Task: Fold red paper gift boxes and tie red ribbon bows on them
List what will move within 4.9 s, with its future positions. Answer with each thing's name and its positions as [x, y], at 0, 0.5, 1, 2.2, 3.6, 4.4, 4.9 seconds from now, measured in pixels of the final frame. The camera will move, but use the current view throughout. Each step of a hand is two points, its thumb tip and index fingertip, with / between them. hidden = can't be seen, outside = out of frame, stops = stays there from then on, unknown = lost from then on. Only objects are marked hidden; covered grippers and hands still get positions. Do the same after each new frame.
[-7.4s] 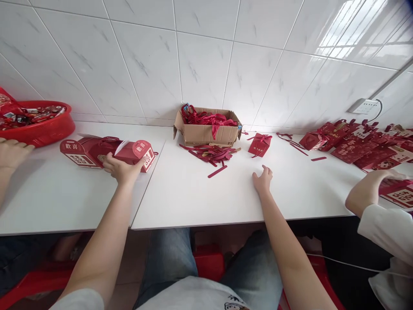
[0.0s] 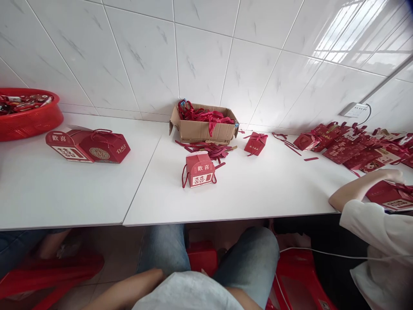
red paper gift box with cord handles: [200, 171] [200, 171] [200, 171] [200, 171] [200, 171] [194, 157] [197, 159]
long red ribbon: hidden hidden hidden [208, 189] [228, 205] [238, 184] [237, 184]

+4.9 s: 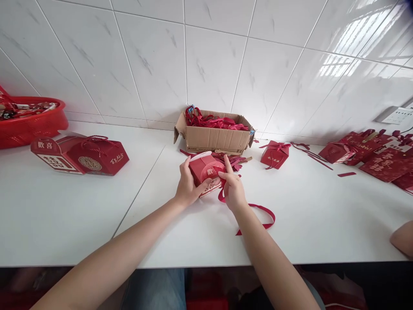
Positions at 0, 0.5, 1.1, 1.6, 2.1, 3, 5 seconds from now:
long red ribbon: [263, 211] [262, 210] [262, 212] [262, 214] [263, 212] [259, 210] [236, 178]
left hand: [210, 180]/[190, 157] [211, 179]/[192, 156] [212, 181]/[195, 157] [213, 181]/[197, 156] [212, 182]/[197, 157] [214, 186]/[200, 159] [208, 188]/[196, 159]

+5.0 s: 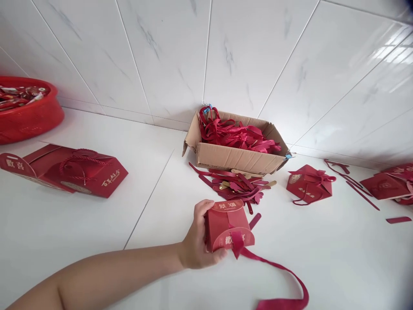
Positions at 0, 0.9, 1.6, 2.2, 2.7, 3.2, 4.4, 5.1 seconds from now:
red paper gift box with cord handles: [228, 227] [230, 229] [233, 234] [233, 235] [230, 237] [230, 238] [230, 258] [235, 259]
long red ribbon: [274, 264] [277, 285] [281, 298] [258, 280] [258, 284] [260, 285] [260, 304] outside
left hand: [227, 256]/[213, 204] [231, 254]/[217, 208] [235, 250]/[219, 206] [236, 251]/[221, 207] [234, 249]/[221, 207] [234, 250]/[220, 208] [234, 270]/[222, 231] [236, 278]/[224, 239]

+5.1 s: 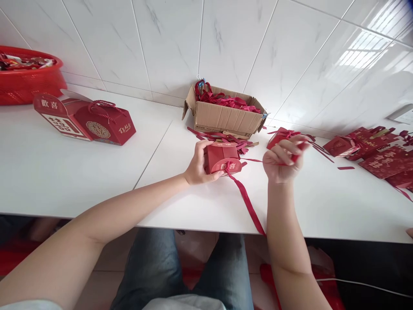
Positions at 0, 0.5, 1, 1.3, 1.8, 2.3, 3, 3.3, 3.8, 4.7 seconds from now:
red paper gift box with cord handles: [223, 159] [225, 164] [227, 167] [226, 166] [227, 167] [228, 171] stops
left hand: [224, 176]/[214, 144] [225, 180]/[225, 148] [228, 185]/[228, 150] [228, 184]/[228, 150] [228, 185]/[228, 149] [227, 191]/[230, 153] [227, 192]/[229, 154] [227, 194]/[230, 157] [227, 194]/[230, 157] [227, 190]/[228, 153]
right hand: [302, 140]/[291, 141] [233, 151]/[246, 151] [234, 151]/[245, 152] [232, 151]/[244, 153] [232, 151]/[243, 154] [233, 149]/[237, 147] [232, 151]/[244, 150] [232, 153]/[234, 150] [232, 152]/[237, 151] [247, 152]/[237, 148]

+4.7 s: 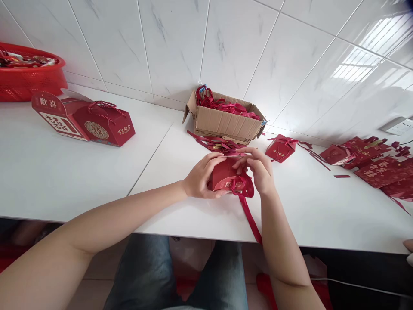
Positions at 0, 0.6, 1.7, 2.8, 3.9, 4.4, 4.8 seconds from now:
red paper gift box with cord handles: [229, 177] [215, 160] [217, 163] [222, 169] [225, 169] stops
long red ribbon: [243, 201] [229, 188] [225, 181] [226, 191] [226, 196] stops
left hand: [227, 195]/[229, 159] [217, 168]/[212, 142] [219, 173]/[217, 145] [222, 182]/[222, 151] [224, 189]/[226, 152] stops
right hand: [248, 158]/[238, 153] [245, 149]/[244, 159] [284, 153]/[280, 150] [259, 152]/[262, 151] [241, 151]/[239, 162] [235, 153]/[230, 163] [234, 154]/[229, 163]

